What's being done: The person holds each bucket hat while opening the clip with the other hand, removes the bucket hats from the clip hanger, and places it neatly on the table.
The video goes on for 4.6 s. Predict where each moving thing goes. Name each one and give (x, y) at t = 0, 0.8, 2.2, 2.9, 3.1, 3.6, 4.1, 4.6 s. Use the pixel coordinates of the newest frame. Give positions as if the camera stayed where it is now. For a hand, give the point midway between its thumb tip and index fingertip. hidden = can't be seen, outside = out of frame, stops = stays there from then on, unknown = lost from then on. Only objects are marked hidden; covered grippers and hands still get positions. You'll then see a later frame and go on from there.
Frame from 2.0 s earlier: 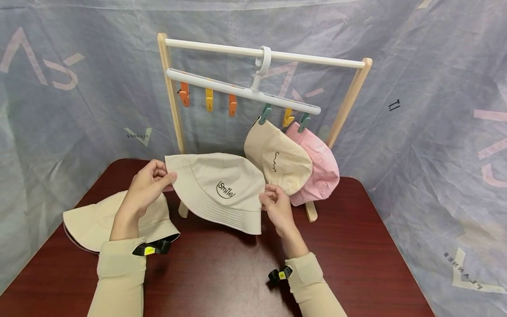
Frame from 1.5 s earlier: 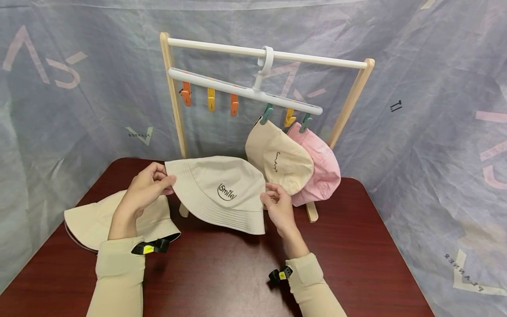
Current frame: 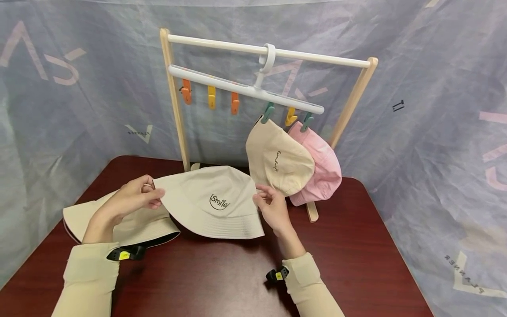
light gray Smile bucket hat: (212, 203) (201, 208) (201, 215) stops
left hand: (160, 193) (146, 208) (144, 223) (143, 223) (143, 223) (140, 224) (141, 223) (139, 213)
right hand: (255, 191) (239, 188) (233, 188) (232, 191) (232, 192) (232, 194) (233, 195) (236, 189)

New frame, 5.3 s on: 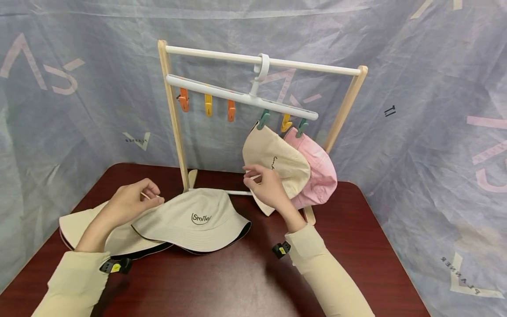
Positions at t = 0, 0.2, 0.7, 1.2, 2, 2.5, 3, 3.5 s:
left hand: (161, 198) (169, 192) (193, 178) (214, 161) (236, 144) (246, 139) (251, 135) (252, 136)
right hand: (244, 174) (251, 167) (267, 151) (277, 141) (280, 133) stops

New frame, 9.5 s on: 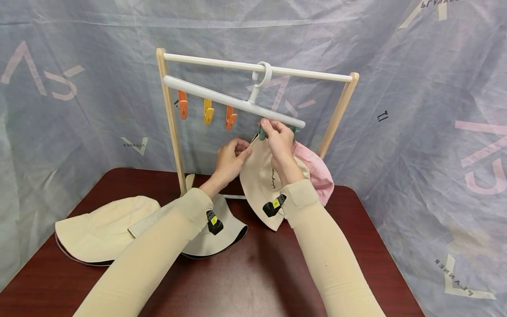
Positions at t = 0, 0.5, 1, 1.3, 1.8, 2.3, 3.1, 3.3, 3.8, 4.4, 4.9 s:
left hand: (251, 148) (250, 148) (249, 149) (249, 150) (247, 151) (246, 153) (244, 154) stops

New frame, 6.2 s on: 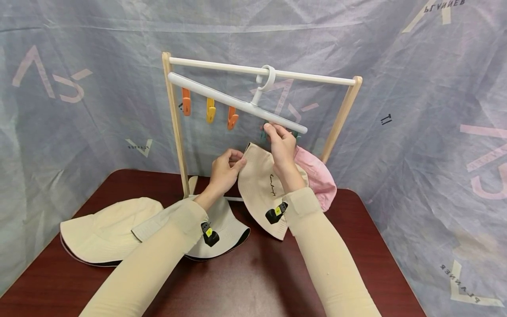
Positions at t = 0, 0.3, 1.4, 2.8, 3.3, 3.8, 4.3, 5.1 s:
green clip: (265, 136) (264, 136) (272, 131) stops
left hand: (245, 158) (245, 158) (246, 158) (242, 162) (238, 164) (234, 168) (229, 173) (226, 177)
right hand: (267, 124) (267, 124) (274, 126) (299, 149) (315, 165) (319, 178) (315, 188) (312, 193)

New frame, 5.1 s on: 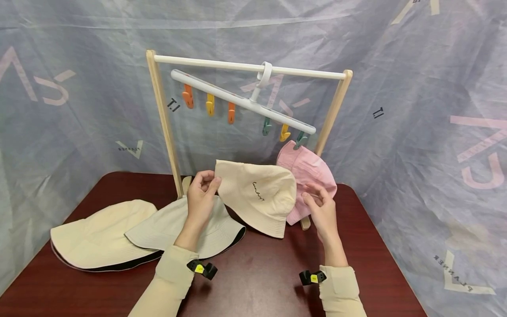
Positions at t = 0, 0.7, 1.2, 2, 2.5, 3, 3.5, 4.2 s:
left hand: (219, 176) (218, 176) (217, 175) (218, 176) (220, 177) (220, 178) (220, 180) (220, 188)
right hand: (306, 190) (298, 196) (294, 200) (292, 200) (294, 198) (296, 197) stops

